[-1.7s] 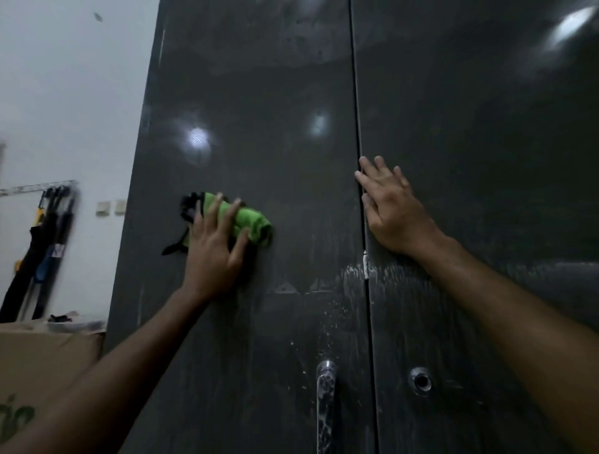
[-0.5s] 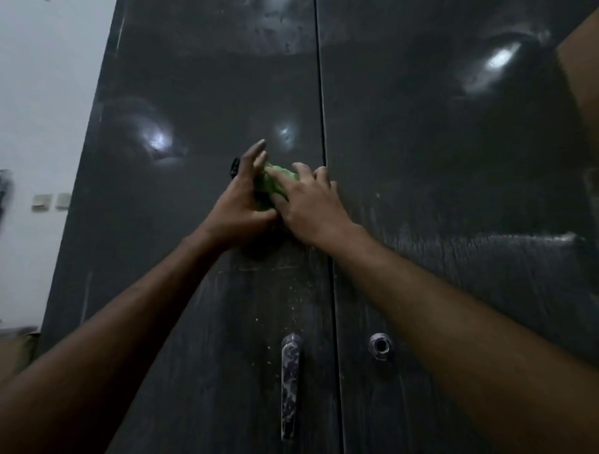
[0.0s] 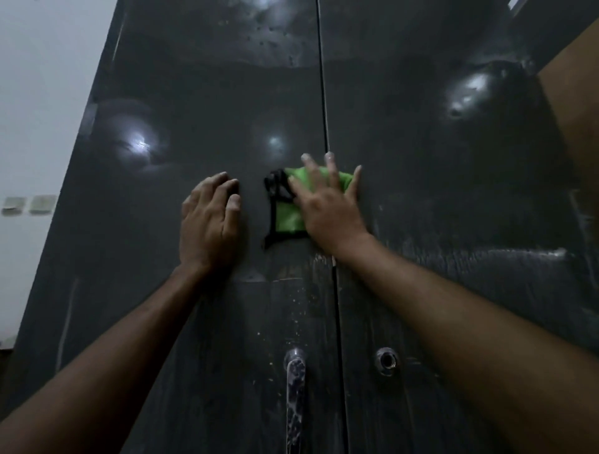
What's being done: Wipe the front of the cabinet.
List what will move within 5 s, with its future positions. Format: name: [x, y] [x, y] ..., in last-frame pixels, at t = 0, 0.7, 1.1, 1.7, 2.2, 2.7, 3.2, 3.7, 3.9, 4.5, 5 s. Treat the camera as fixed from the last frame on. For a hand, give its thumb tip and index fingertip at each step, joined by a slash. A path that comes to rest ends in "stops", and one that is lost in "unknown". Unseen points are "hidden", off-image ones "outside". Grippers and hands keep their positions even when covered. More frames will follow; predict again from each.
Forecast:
green cloth with black trim: [307, 201] [325, 215] [360, 204] [433, 227] [481, 212] [516, 197] [529, 196] [542, 208] [576, 206] [540, 258] [587, 291]
left hand: [232, 197]/[234, 183] [252, 213]/[247, 181] [255, 213]/[249, 182] [256, 213]/[248, 181] [366, 223]/[357, 190] [372, 222]/[357, 187] [373, 224]/[357, 187] [375, 225]/[359, 187] [372, 225]/[357, 188] [378, 259]/[366, 219] [379, 267]/[365, 219]
right hand: [311, 197]/[293, 175] [312, 214]/[303, 188] [345, 204]/[339, 177] [424, 224]/[411, 199] [471, 210]/[465, 181] [508, 197]/[505, 170] [513, 205]/[510, 180] [538, 212]/[538, 189] [571, 228]/[581, 202] [545, 269]/[537, 240] [590, 306]/[560, 279]

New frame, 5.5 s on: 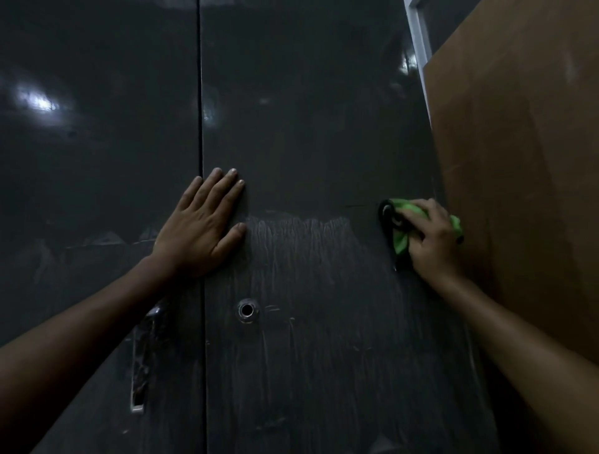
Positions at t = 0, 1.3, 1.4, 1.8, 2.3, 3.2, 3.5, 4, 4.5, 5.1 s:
green cloth with black trim: [416, 227] [307, 224] [284, 209] [263, 206] [201, 221] [192, 256] [195, 214] [163, 236] [156, 243] [94, 253]
left hand: [244, 223]/[236, 179] [189, 239]/[200, 210] [177, 239]/[183, 205] [166, 240]/[172, 204] [150, 235]/[150, 197] [131, 226]/[142, 204] [130, 226]/[141, 204] [129, 236]/[134, 215] [178, 266]/[172, 238] [95, 273]/[112, 242]
right hand: [416, 232]/[401, 213] [308, 226]/[295, 207] [283, 219]/[272, 193] [260, 211]/[253, 186] [190, 230]/[178, 205] [182, 263]/[169, 242] [184, 215]/[180, 192] [145, 248]/[137, 224] [175, 243]/[177, 223] [202, 239]/[201, 202]

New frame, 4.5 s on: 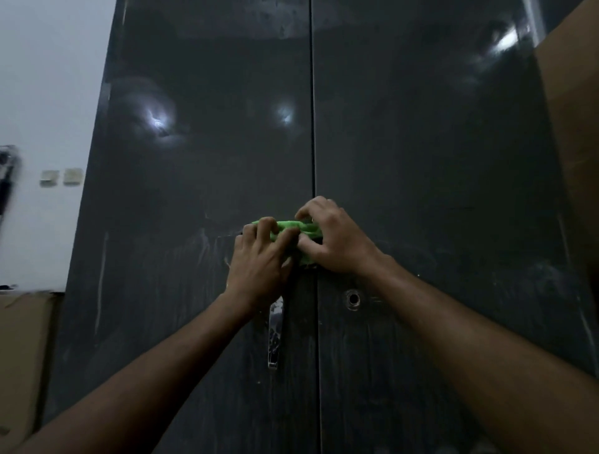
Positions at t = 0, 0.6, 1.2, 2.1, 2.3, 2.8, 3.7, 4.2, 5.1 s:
green cloth with black trim: [283, 236] [236, 242] [158, 275] [120, 320] [137, 281] [205, 298] [244, 295] [269, 273] [263, 339]
left hand: [297, 256]/[292, 233] [237, 257]/[247, 234] [157, 297]/[165, 266] [123, 347]/[127, 310] [136, 306]/[141, 273] [198, 316]/[208, 287] [240, 315]/[248, 286] [252, 278]/[275, 261] [250, 344]/[250, 314]
right hand: [299, 236]/[298, 221] [316, 235]/[314, 203] [329, 244]/[322, 204] [326, 255]/[321, 216] [325, 256]/[321, 217] [325, 251]/[321, 215] [323, 249]/[321, 215] [324, 250]/[321, 214] [249, 338]/[271, 307]

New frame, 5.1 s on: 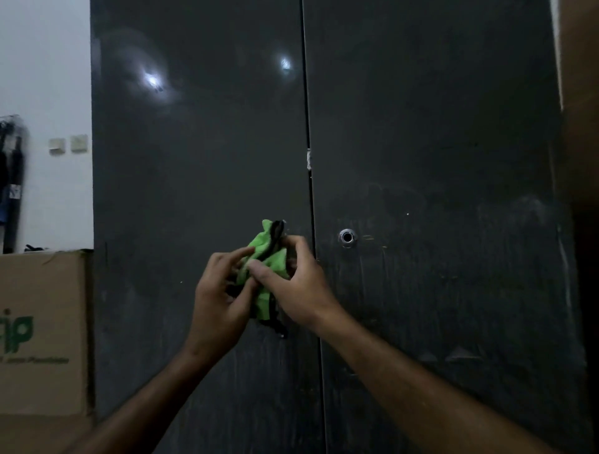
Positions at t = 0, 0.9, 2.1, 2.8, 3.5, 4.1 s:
green cloth with black trim: [265, 270] [282, 291] [273, 308] [275, 312] [321, 220] [301, 261]
left hand: [254, 274]/[253, 250] [271, 265]/[274, 262] [271, 282]/[277, 276] [271, 292]/[277, 281] [278, 254]/[284, 254] [277, 257]/[280, 257]
right hand: [252, 266]/[270, 243] [280, 268]/[294, 285] [281, 290]/[283, 285] [280, 287]/[278, 292] [312, 216]/[313, 202] [296, 248]/[301, 228]

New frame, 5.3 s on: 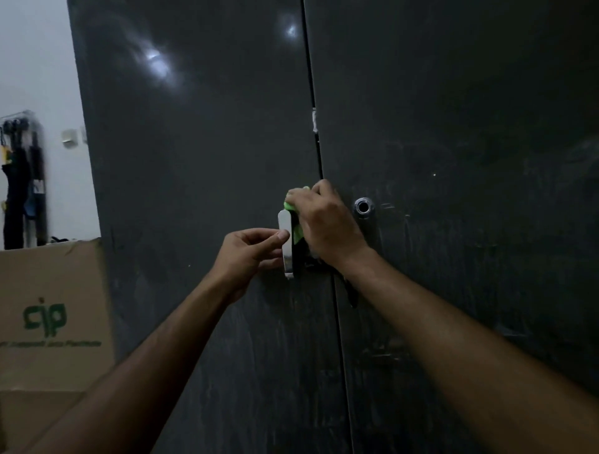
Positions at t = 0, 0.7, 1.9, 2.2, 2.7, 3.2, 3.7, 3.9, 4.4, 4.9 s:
green cloth with black trim: [309, 232] [259, 259] [272, 262] [273, 275] [283, 303] [340, 207] [390, 206] [360, 192] [349, 215] [358, 223]
left hand: [285, 234]/[289, 235] [244, 228]/[254, 221] [265, 224]/[277, 208] [269, 242]/[281, 226] [276, 268]/[279, 253] [288, 208]/[286, 197] [292, 209]/[297, 217] stops
right hand: [308, 208]/[294, 204] [269, 221]/[256, 210] [284, 225]/[289, 202] [291, 227]/[290, 204] [286, 247]/[298, 268] [333, 193]/[335, 180] [390, 224]/[384, 200] [360, 215]/[351, 185] [352, 242]/[334, 221] [365, 253]/[346, 233]

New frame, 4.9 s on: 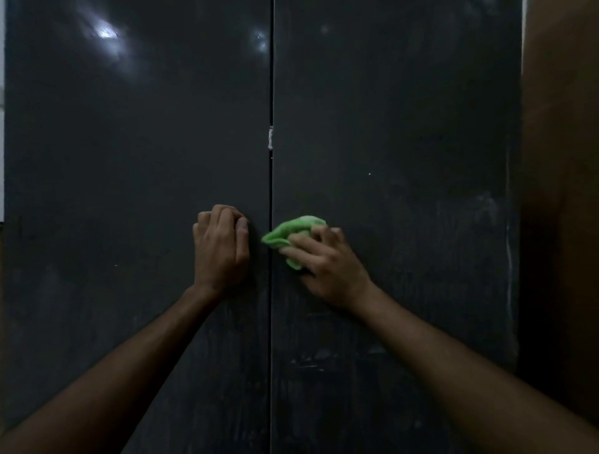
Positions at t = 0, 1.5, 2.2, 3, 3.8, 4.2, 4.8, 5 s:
green cloth with black trim: [299, 239] [470, 246] [434, 221] [456, 251] [496, 304] [504, 332] [427, 292] [387, 369]
right hand: [302, 268]/[287, 247] [445, 264]/[455, 230] [411, 231]/[417, 208] [432, 264]/[454, 234] [485, 292]/[504, 282] [491, 315]/[510, 309] [400, 290]/[422, 277] [364, 383]/[358, 358]

